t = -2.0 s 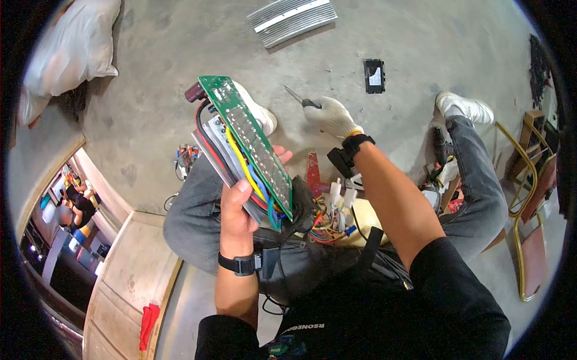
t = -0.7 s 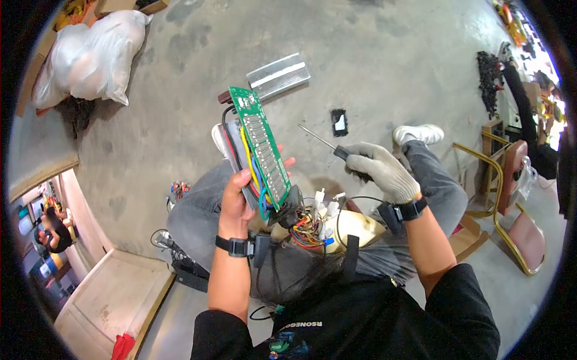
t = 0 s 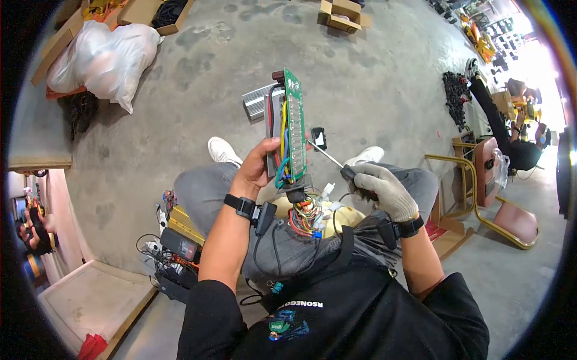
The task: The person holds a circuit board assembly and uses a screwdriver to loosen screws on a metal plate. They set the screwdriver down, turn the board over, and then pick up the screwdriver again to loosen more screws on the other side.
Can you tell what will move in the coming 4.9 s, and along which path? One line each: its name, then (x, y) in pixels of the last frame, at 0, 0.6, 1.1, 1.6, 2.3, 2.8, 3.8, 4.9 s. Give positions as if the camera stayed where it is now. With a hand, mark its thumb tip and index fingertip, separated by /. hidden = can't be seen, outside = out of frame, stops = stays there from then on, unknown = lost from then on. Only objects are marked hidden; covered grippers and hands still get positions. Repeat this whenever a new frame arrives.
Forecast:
green circuit board assembly with metal plate and wires: (288, 129) (290, 132) (291, 133) (292, 134) (296, 139) (296, 140) (286, 137) (288, 142)
screwdriver with black and red handle: (345, 170) (348, 175) (347, 171) (345, 171) (350, 157) (350, 159) (355, 160) (318, 160)
left hand: (276, 138)/(299, 125) (280, 139)/(302, 129) (282, 139)/(301, 131) (285, 142)/(302, 132) (292, 148)/(303, 139) (292, 149)/(303, 139) (289, 137)/(293, 143) (296, 142)/(294, 147)
right hand: (359, 179)/(349, 180) (362, 187)/(352, 186) (361, 182)/(352, 184) (360, 181)/(352, 183) (371, 168)/(373, 153) (369, 171)/(372, 155) (379, 176)/(389, 152) (345, 173)/(335, 156)

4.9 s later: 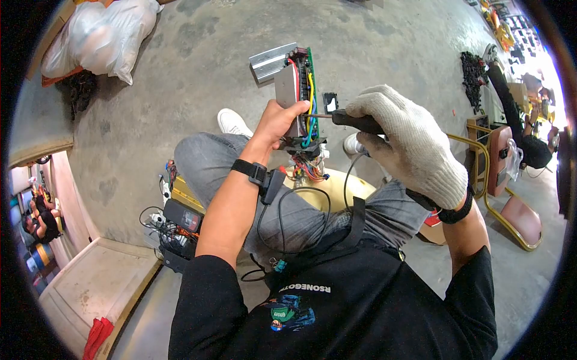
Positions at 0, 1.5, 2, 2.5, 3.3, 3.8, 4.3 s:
right hand: (367, 134)/(357, 113) (364, 129)/(357, 109) (357, 129)/(353, 100) (358, 122)/(355, 91) (354, 130)/(356, 91) stops

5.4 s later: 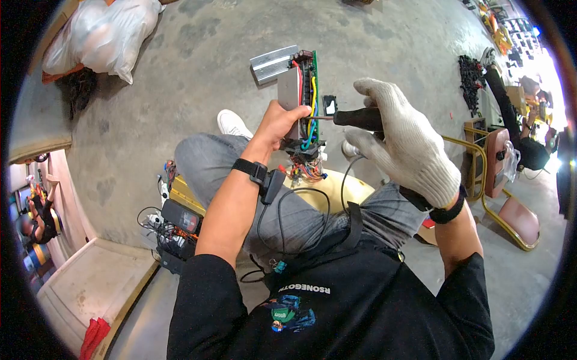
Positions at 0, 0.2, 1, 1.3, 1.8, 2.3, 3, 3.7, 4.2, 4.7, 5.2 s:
screwdriver with black and red handle: (338, 118) (338, 116) (337, 119) (336, 117) (338, 118) (340, 118) (338, 116) (340, 119) (347, 119) (387, 119) (353, 146)
right hand: (361, 126)/(366, 94) (358, 125)/(361, 93) (356, 130)/(357, 100) (355, 131)/(359, 99) (358, 128)/(362, 102) (366, 127)/(372, 101) (359, 132)/(363, 105) (361, 129)/(364, 112) (369, 133)/(371, 110) (405, 128)/(408, 123) (361, 144)/(362, 146)

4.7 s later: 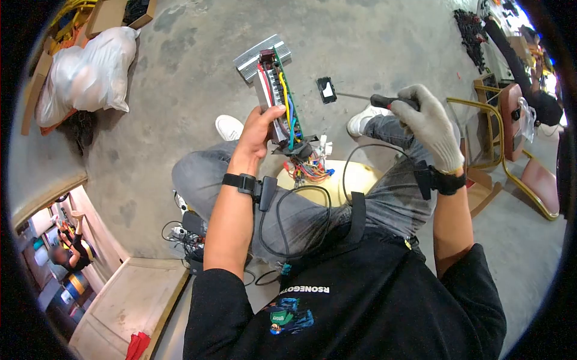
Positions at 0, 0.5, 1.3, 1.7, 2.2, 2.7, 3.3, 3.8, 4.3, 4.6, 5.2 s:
green circuit board assembly with metal plate and wires: (278, 104) (277, 109) (277, 106) (277, 106) (274, 108) (276, 104) (274, 107) (272, 101) (274, 100) (274, 98) (269, 94)
screwdriver with black and red handle: (374, 100) (352, 130) (349, 130) (346, 133) (348, 134) (347, 135) (348, 136) (348, 135) (346, 134) (344, 120) (328, 88)
left hand: (281, 106)/(285, 109) (278, 111)/(282, 112) (281, 111)/(281, 109) (282, 110)/(280, 108) (280, 112)/(277, 110) (284, 109)/(278, 107) (281, 111)/(274, 108) (278, 104)/(276, 103) (280, 103)/(281, 101) (279, 103)/(280, 100) (274, 97)/(277, 97)
right hand: (397, 106)/(401, 100) (359, 127)/(362, 127) (352, 130)/(356, 134) (350, 134)/(355, 139) (349, 134)/(355, 139) (349, 136)/(350, 136) (348, 136)/(352, 138) (348, 134)/(352, 137) (349, 132)/(352, 135) (347, 119)/(348, 122) (331, 92)/(332, 91)

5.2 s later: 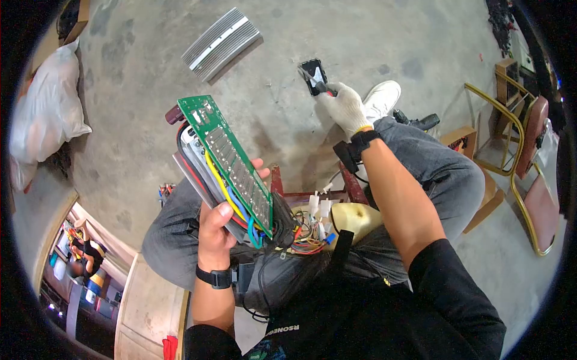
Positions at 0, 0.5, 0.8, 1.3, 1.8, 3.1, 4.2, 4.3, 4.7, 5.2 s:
green circuit board assembly with metal plate and wires: (223, 174) (223, 167) (225, 166) (220, 207) (211, 246) (219, 234) (225, 227) (226, 226) (225, 215) (236, 189)
screwdriver with black and red handle: (320, 85) (315, 79) (315, 76) (351, 129) (337, 250) (334, 262) (330, 243) (328, 244) (322, 259) (346, 258)
left hand: (229, 205)/(240, 154) (230, 202)/(242, 153) (231, 201)/(240, 153) (218, 252)/(242, 172) (204, 284)/(222, 200) (215, 270)/(242, 202) (224, 257)/(250, 203) (225, 256)/(251, 202) (225, 247)/(246, 185) (232, 219)/(245, 167)
right hand: (324, 95)/(325, 88) (320, 87)/(322, 83) (320, 84)/(322, 79) (372, 151)/(362, 135) (365, 271)/(355, 254) (356, 282)/(351, 262) (349, 265)/(350, 236) (349, 266)/(352, 237) (355, 277)/(364, 256) (381, 280)/(397, 259)

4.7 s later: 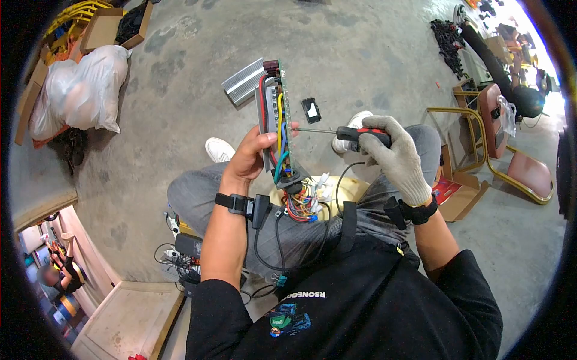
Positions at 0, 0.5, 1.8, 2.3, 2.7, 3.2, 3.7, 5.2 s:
screwdriver with black and red handle: (341, 132) (355, 126) (300, 152) (298, 155) (303, 151) (309, 150) stops
left hand: (273, 135)/(287, 117) (277, 132)/(283, 118) (289, 130)/(290, 128) (290, 131)/(290, 129) (290, 131)/(286, 130) stops
right hand: (366, 140)/(366, 126) (382, 133)/(384, 117) (335, 165)/(320, 141) (324, 168)/(316, 150) (328, 168)/(316, 142) (341, 159)/(329, 134) (334, 161)/(321, 139) (330, 163)/(327, 141)

